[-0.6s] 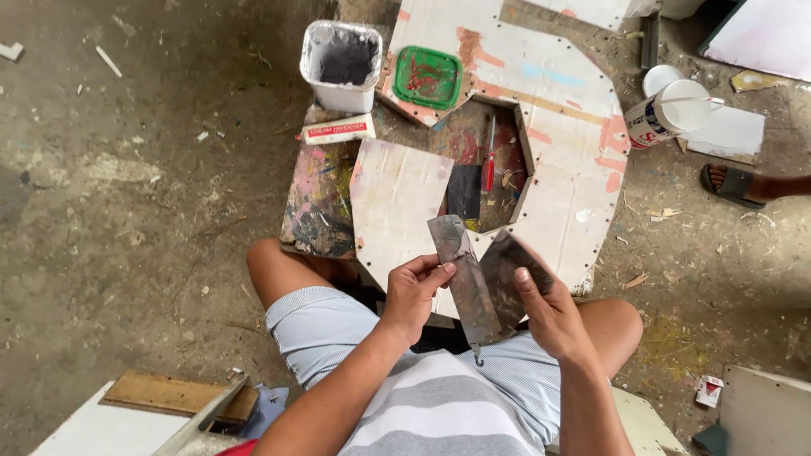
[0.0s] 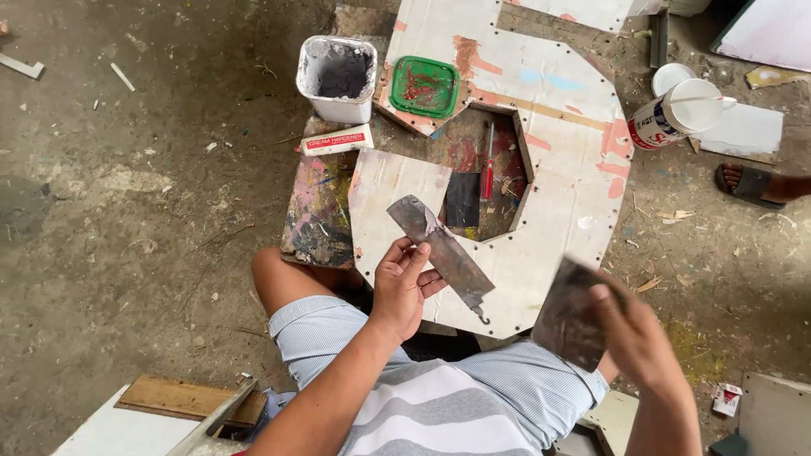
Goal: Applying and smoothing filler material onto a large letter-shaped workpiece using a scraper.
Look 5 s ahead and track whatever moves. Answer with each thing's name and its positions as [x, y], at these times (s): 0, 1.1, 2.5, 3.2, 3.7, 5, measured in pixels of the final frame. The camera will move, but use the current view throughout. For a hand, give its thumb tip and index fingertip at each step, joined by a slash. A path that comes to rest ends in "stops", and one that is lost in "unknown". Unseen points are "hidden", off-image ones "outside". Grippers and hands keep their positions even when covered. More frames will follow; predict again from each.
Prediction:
long narrow metal scraper blade: [441, 253] [471, 299] [461, 248] [317, 218] [319, 224] [318, 225]
wide metal scraper: [574, 313] [540, 270] [512, 297] [508, 260] [488, 250] [491, 247]
left hand: [426, 247]/[421, 247] [476, 276]/[489, 268] [460, 256]/[465, 249] [300, 214]/[299, 209] [305, 213]/[304, 207] [307, 213]/[306, 209]
right hand: [602, 291]/[583, 272] [557, 246]/[562, 236] [520, 259]/[511, 263] [511, 272]/[496, 247] [497, 259]/[483, 246] [500, 257]/[484, 243]

